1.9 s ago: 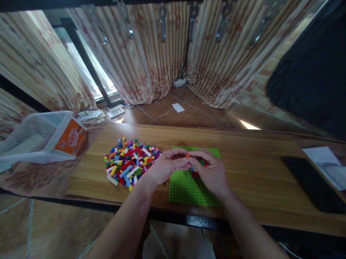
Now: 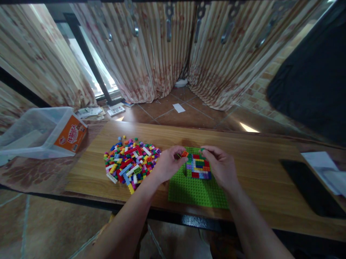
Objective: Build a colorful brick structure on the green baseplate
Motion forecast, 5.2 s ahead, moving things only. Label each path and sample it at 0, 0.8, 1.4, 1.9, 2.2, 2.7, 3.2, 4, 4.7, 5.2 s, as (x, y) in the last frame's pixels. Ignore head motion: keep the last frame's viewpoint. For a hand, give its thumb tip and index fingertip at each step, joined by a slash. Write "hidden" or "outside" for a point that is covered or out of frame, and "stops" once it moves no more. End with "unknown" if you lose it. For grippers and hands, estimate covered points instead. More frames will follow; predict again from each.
orange brick: (185, 153) (166, 142) (179, 153) (188, 151) (188, 151) (189, 151) (207, 145) (212, 158) (217, 156) (215, 157)
small green brick: (202, 150) (166, 167) hidden hidden hidden hidden hidden hidden hidden hidden
long thin white brick: hidden hidden hidden hidden hidden (148, 154) (154, 148) (193, 155) (197, 153) (197, 155)
left hand: (188, 159)/(188, 155) (169, 146)/(169, 143) (182, 156)/(184, 150) (150, 150)/(151, 146) (146, 153)/(147, 149) (143, 155)/(148, 150) (150, 151)/(153, 152) (192, 156)/(192, 158) (188, 150)/(192, 149) (191, 152)/(195, 151)
right hand: (203, 151)/(200, 149) (168, 169)/(166, 168) (180, 159)/(179, 151) (187, 156)/(187, 148) (188, 156)/(187, 148) (190, 156)/(189, 148) (210, 147)/(205, 143) (198, 153)/(194, 148) (203, 154)/(200, 154) (202, 156)/(198, 156)

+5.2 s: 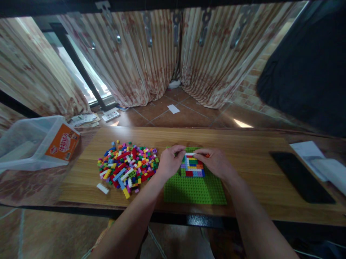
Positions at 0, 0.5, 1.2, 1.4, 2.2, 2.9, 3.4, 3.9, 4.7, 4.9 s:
orange brick: (208, 155) (207, 155) hidden hidden (216, 153) (212, 154) (212, 152) (202, 159) (204, 162) (200, 165)
long red brick: hidden hidden hidden hidden hidden hidden (142, 148) (180, 154) (190, 158) (187, 161)
left hand: (184, 152)/(188, 150) (185, 152)/(188, 150) (185, 153)/(189, 150) (185, 153)/(189, 150) (148, 139)/(151, 135) (121, 161)/(124, 157) (142, 151)/(144, 154) (182, 154)/(184, 156) (176, 152)/(178, 153) (178, 156)/(179, 153)
right hand: (195, 155)/(191, 155) (194, 155)/(191, 156) (194, 154)/(192, 155) (194, 153)/(192, 155) (202, 149)/(202, 150) (199, 149)/(199, 150) (198, 147)/(196, 148) (185, 160)/(184, 150) (189, 165)/(187, 152) (189, 169)/(185, 157)

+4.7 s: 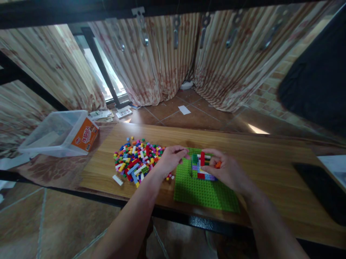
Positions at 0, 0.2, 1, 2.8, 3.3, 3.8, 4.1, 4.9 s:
orange brick: (218, 165) (213, 168) (215, 166) hidden hidden hidden (220, 154) (221, 151)
long red brick: (203, 159) (199, 163) stops
left hand: (190, 152)/(191, 154) (191, 156)/(191, 153) (199, 163)/(192, 152) (199, 164)/(194, 157) (199, 164)/(195, 157) (199, 165)/(195, 157) (198, 165)/(195, 159) (163, 148)/(167, 146)

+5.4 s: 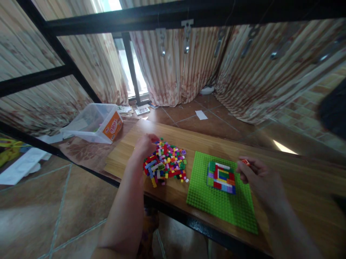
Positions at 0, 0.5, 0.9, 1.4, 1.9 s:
orange brick: (245, 162) (242, 162) (241, 162) (242, 161) (231, 162)
left hand: (153, 146)/(159, 142) (152, 148)/(157, 147) (159, 145)/(160, 143) (160, 142)/(162, 142) (197, 151)/(198, 151)
right hand: (237, 162)/(237, 160) (234, 162)/(234, 161) (233, 163)/(232, 161) (234, 161)/(232, 160) (225, 162)/(222, 160)

